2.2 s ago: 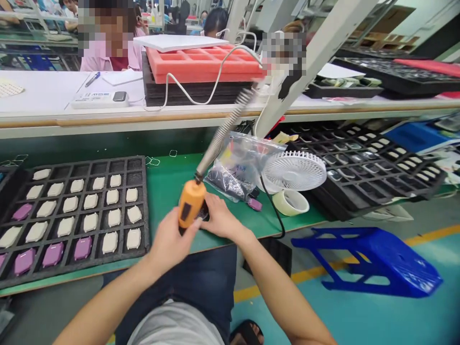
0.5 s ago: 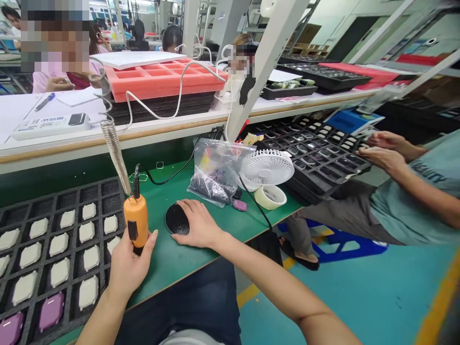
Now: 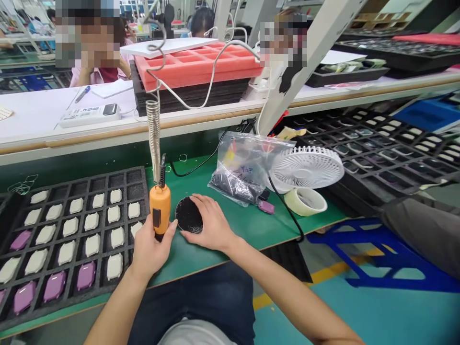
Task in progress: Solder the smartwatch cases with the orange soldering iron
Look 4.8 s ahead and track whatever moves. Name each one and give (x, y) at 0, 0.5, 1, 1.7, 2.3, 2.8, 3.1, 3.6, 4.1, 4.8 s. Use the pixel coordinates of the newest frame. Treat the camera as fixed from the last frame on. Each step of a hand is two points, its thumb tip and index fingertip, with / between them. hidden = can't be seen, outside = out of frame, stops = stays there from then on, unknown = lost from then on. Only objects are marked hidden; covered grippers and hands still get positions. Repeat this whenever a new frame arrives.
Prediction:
orange electric screwdriver (soldering-iron-like tool): (160, 211) (157, 209) (156, 211) (149, 211) (150, 210) (151, 211) (151, 211) (153, 212) (153, 215) (152, 217)
left hand: (175, 222)/(167, 222) (173, 225)/(171, 228) (173, 228)/(171, 227) (170, 227)/(169, 227) (170, 228)/(168, 225) (170, 228)/(169, 225) (170, 228)/(170, 228) (171, 230)/(170, 231) (171, 231)/(170, 230) (173, 229)/(169, 226)
right hand: (186, 223)/(187, 202) (189, 223)/(187, 203) (188, 227)/(188, 204) (185, 221)/(186, 201) (192, 219)/(194, 196) (186, 223)/(189, 199) (182, 226)/(186, 201) (186, 219)/(191, 194) (205, 209)/(202, 190) (212, 202)/(213, 194)

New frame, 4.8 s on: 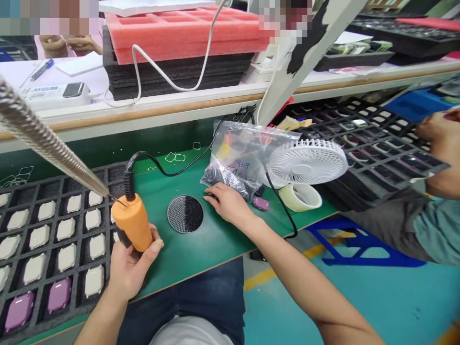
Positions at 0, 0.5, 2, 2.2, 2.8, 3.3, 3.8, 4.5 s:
orange electric screwdriver (soldering-iron-like tool): (134, 225) (132, 224) (132, 209) (167, 200) (203, 219) (198, 212) (202, 200) (206, 204)
left hand: (158, 239)/(155, 233) (159, 236)/(155, 231) (169, 229)/(169, 222) (198, 221)/(193, 217) (247, 269)/(248, 259) (236, 250)/(251, 245) (238, 237)/(245, 233) (241, 229)/(249, 227)
right hand: (204, 199)/(204, 190) (199, 211)/(198, 202) (182, 259)/(177, 245) (185, 258)/(179, 250) (246, 269)/(232, 266) (260, 265)/(249, 258) (253, 258)/(247, 246) (279, 251)/(268, 239)

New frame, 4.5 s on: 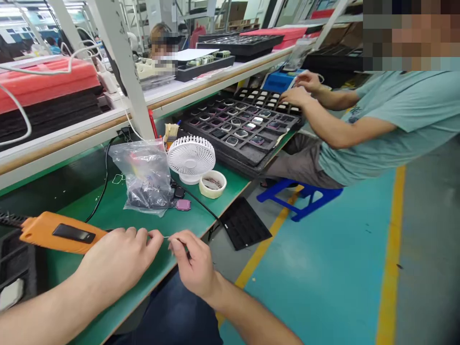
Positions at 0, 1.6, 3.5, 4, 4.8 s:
orange electric screwdriver (soldering-iron-like tool): (78, 239) (66, 261) hidden hidden (72, 219)
small clear bag of bits: (211, 182) (211, 182) (221, 178) (215, 181) (170, 226)
left hand: (131, 246)/(149, 238) (123, 269)/(153, 244) unknown
right hand: (166, 250)/(164, 241) (199, 217)/(199, 210) (229, 178)/(225, 176) (217, 184)/(217, 175) (180, 210)/(179, 214)

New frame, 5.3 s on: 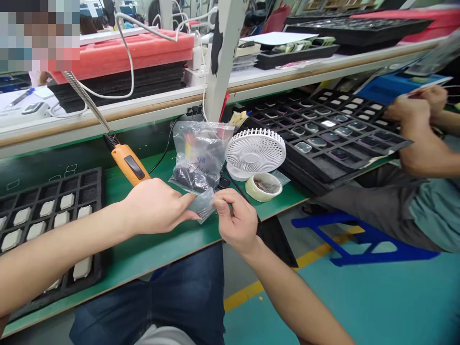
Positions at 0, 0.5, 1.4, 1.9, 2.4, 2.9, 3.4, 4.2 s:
orange electric screwdriver (soldering-iron-like tool): (135, 171) (128, 163) (127, 155) (121, 161) (127, 160) stops
small clear bag of bits: (203, 204) (197, 198) (183, 194) (185, 193) (187, 194) (189, 193) (189, 192) (192, 190)
left hand: (196, 216)/(179, 202) (181, 199)/(164, 201) (176, 195)/(176, 181) (180, 200)/(168, 188) (173, 195)/(170, 192) (175, 195)/(169, 192) (176, 195)/(169, 194) (185, 195)/(176, 192)
right hand: (213, 205)/(212, 198) (210, 203)/(207, 194) (187, 195)/(179, 192) (189, 195)/(184, 191) (192, 200)/(187, 195) (192, 202)/(188, 196) (195, 195)/(191, 190) (203, 190)/(200, 187)

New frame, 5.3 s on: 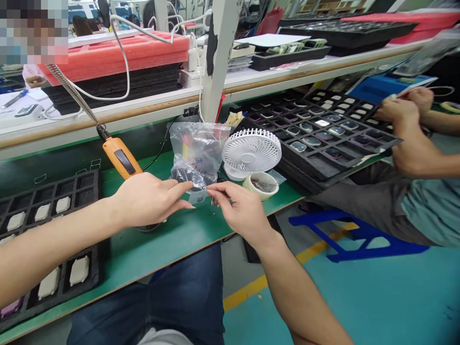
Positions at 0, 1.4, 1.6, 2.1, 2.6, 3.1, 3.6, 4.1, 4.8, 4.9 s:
orange electric screwdriver (soldering-iron-like tool): (125, 163) (110, 197) (108, 198) (105, 198) (92, 174) (104, 169) (103, 171) stops
small clear bag of bits: (198, 196) (264, 182) stops
small metal screwdriver bit: hidden hidden hidden hidden (178, 215) (177, 207) (174, 211) (179, 203) (175, 218) (174, 217)
left hand: (189, 204)/(188, 183) (159, 235)/(172, 230) (165, 240)/(170, 230) (158, 236)/(163, 228) (167, 180)/(164, 180) (174, 163)/(168, 170) (174, 164)/(167, 172) (180, 210)/(175, 192) (168, 216)/(163, 208) (168, 216)/(163, 208)
right hand: (209, 190)/(208, 189) (236, 209)/(234, 206) (215, 211)/(215, 205) (211, 213)/(209, 207) (185, 213)/(177, 208) (182, 212)/(181, 208) (177, 221)/(176, 213) (183, 207)/(179, 201) (178, 228)/(178, 218) (178, 228)/(179, 218)

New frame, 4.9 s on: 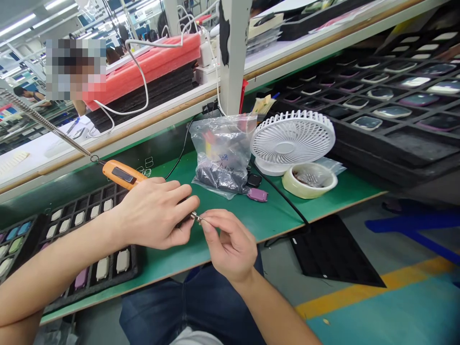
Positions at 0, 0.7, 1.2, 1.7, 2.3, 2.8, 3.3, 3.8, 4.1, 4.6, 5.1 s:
left hand: (192, 217)/(187, 209) (196, 216)/(189, 208) (196, 217)/(192, 207) (193, 216)/(191, 208) (192, 215)/(190, 207) (189, 213)/(187, 208) (183, 211)/(185, 203) (186, 213)/(186, 203) (185, 210)/(185, 202) (186, 212)/(187, 202) (188, 210)/(189, 203)
right hand: (203, 229)/(203, 219) (198, 227)/(199, 215) (196, 225)/(196, 216) (195, 225)/(196, 216) (202, 225)/(199, 213) (208, 225)/(204, 218) (203, 223)/(200, 221) (204, 220)/(202, 218) stops

